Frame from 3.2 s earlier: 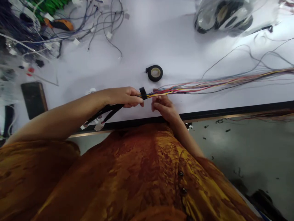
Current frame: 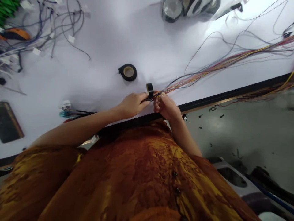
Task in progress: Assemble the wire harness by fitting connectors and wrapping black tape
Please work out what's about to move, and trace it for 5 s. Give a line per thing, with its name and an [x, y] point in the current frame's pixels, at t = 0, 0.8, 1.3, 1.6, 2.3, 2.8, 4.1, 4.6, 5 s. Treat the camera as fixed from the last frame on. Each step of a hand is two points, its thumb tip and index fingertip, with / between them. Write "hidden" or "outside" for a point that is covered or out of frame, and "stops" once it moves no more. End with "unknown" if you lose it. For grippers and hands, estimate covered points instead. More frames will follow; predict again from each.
multicolored wire harness with black taped branches: [153, 97] [150, 93] [154, 92] [159, 95] [156, 91] [160, 91] [156, 86] [152, 91] [148, 97]
small black tape roll: [150, 90] [157, 103] [149, 88] [158, 87] [160, 103] [156, 85] [171, 55] [168, 29] [168, 29]
left hand: [149, 102]/[149, 102] [148, 96]/[143, 101] [149, 100]/[150, 100] [157, 96]/[157, 103] [153, 93]/[150, 97] [156, 94]/[158, 100] [153, 91]/[152, 89] [137, 101]/[138, 99] [125, 107]/[125, 103]
right hand: [159, 92]/[156, 96] [157, 106]/[159, 110] [165, 93]/[161, 99] [162, 82]/[160, 82] [157, 103]/[157, 109] [165, 96]/[164, 91] [159, 55]/[165, 56] [151, 94]/[150, 87] [151, 98]/[154, 99]

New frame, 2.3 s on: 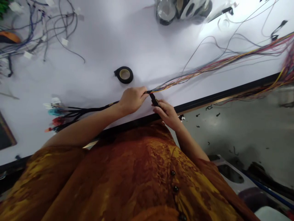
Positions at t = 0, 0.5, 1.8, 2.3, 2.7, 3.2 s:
multicolored wire harness with black taped branches: [152, 91] [156, 92] [152, 87] [148, 92] [144, 98] [140, 101]
small black tape roll: [156, 104] [151, 86] [165, 55] [161, 29] [161, 29] hidden
left hand: [149, 94]/[147, 97] [152, 95]/[154, 101] [149, 91]/[149, 89] [134, 102]/[135, 100] [121, 109]/[121, 105] [113, 112]/[115, 107]
right hand: [153, 104]/[154, 110] [161, 96]/[160, 92] [154, 55]/[160, 56] [147, 94]/[146, 88] [148, 98]/[151, 99] [147, 99]/[148, 99]

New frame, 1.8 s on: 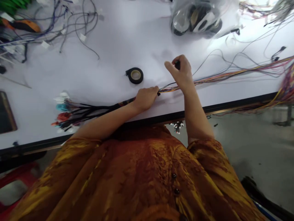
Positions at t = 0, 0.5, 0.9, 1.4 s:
multicolored wire harness with black taped branches: [160, 91] [155, 96] [151, 100] [147, 103]
small black tape roll: [177, 64] [177, 41] [177, 41] hidden
left hand: [156, 95]/[156, 93] [141, 103]/[142, 101] [127, 108]/[127, 105] [119, 111]/[121, 106]
right hand: [167, 63]/[172, 65] [155, 98]/[154, 92] [154, 102]/[156, 103] [154, 102]/[154, 102]

